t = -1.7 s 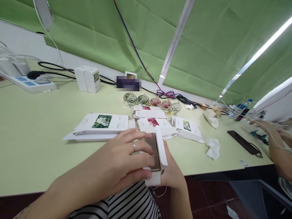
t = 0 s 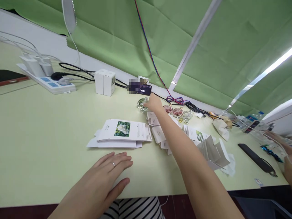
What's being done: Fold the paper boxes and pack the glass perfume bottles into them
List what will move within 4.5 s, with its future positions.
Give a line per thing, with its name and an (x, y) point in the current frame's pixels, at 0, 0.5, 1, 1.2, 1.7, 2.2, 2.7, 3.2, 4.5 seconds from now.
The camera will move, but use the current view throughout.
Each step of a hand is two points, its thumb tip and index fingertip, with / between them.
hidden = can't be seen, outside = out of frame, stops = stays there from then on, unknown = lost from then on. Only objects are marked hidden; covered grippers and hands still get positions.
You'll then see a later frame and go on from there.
round green glass perfume bottle: (143, 104) (150, 95) (152, 171) (149, 171) (151, 167) (152, 168) (154, 169) (151, 165) (149, 168)
small silver spray nozzle: hidden (143, 109) (143, 109) (146, 112) (156, 120) (159, 159) (159, 161) (155, 159) (154, 165)
left hand: (129, 179)/(133, 165) (128, 181)/(133, 167) (144, 106)/(141, 108) (150, 112)/(150, 108) (157, 122)/(158, 123) (161, 156)/(173, 163) (164, 164)/(174, 162) (158, 161)/(160, 137) (148, 173)/(146, 158)
right hand: (144, 101)/(148, 96) (152, 101)/(155, 97) (161, 176)/(155, 161) (158, 177)/(152, 163) (161, 173)/(154, 157) (161, 173)/(153, 159) (161, 172)/(154, 158) (158, 172)/(168, 154) (159, 173)/(156, 161)

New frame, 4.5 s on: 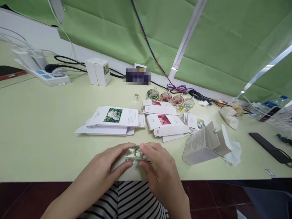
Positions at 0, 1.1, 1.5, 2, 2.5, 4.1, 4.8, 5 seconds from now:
white gardenia-print perfume box: (204, 145) (204, 145) (204, 145) (204, 145) (204, 145) hidden (137, 159) (139, 156)
round green glass perfume bottle: (137, 155) (138, 155) (139, 155) (141, 156) (149, 164) (178, 171) (144, 146) (136, 150)
shiny silver perfume cap: (136, 97) (146, 104) (149, 106) (143, 147) (152, 155) hidden (175, 129) (154, 142)
small silver spray nozzle: (140, 151) (143, 147) (142, 146) hidden hidden hidden hidden hidden
left hand: (133, 160)/(135, 146) (145, 97)/(143, 94) (150, 106)/(149, 103) (142, 163)/(148, 140) (147, 170)/(157, 145) unknown
right hand: (143, 159)/(137, 147) (141, 161)/(142, 140) (142, 160)/(141, 141) (141, 160)/(139, 144) (150, 168)/(151, 151) unknown

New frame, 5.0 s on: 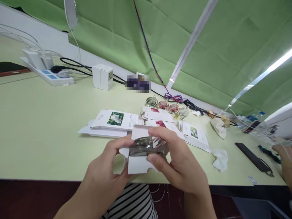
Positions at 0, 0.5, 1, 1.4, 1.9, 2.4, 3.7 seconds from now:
white gardenia-print perfume box: (142, 155) (148, 152) (146, 157) (146, 152) (147, 152) (149, 154) (147, 152)
left hand: (132, 156)/(130, 142) (133, 157)/(136, 149) (133, 159)/(144, 157) (131, 152)/(140, 149) (137, 156)/(141, 147) (134, 156)/(135, 150) (134, 157)/(141, 151)
right hand: (153, 155)/(147, 131) (150, 177)/(161, 134) (156, 162)/(143, 150) (161, 154)/(156, 150) (160, 163)/(164, 150) (169, 152)/(168, 158) (162, 153)/(155, 147)

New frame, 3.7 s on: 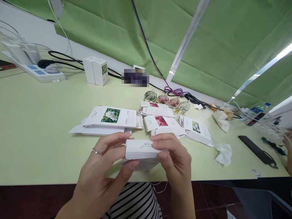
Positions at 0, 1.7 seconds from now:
left hand: (129, 158)/(136, 151) (123, 157)/(129, 170)

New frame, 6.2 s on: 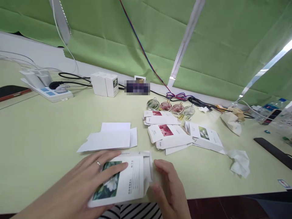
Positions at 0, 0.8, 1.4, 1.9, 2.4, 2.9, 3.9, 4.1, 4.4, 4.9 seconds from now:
white gardenia-print perfume box: hidden (125, 175) (124, 174) (125, 174) (125, 177) (123, 178) (139, 186) (225, 171) (201, 160) (199, 159)
right hand: (155, 184)/(156, 164) (145, 199)/(150, 153) (151, 186)/(149, 158) (150, 203)/(155, 152) (144, 217)/(150, 157) (160, 192)/(158, 163) (153, 206)/(154, 157) (190, 184)/(190, 166) (184, 177)/(183, 178) (181, 176)/(180, 170)

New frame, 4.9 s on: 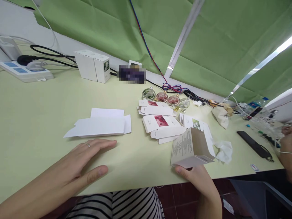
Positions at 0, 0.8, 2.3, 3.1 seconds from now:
plain white cardboard liner: (100, 124) (106, 124) (107, 177) (109, 175)
left hand: (103, 166)/(111, 145) (96, 145)/(97, 130) (99, 203)/(102, 152) (95, 194)/(101, 150)
right hand: (173, 165)/(172, 159) (157, 179)/(152, 170) outside/(123, 151) (113, 216)/(128, 152)

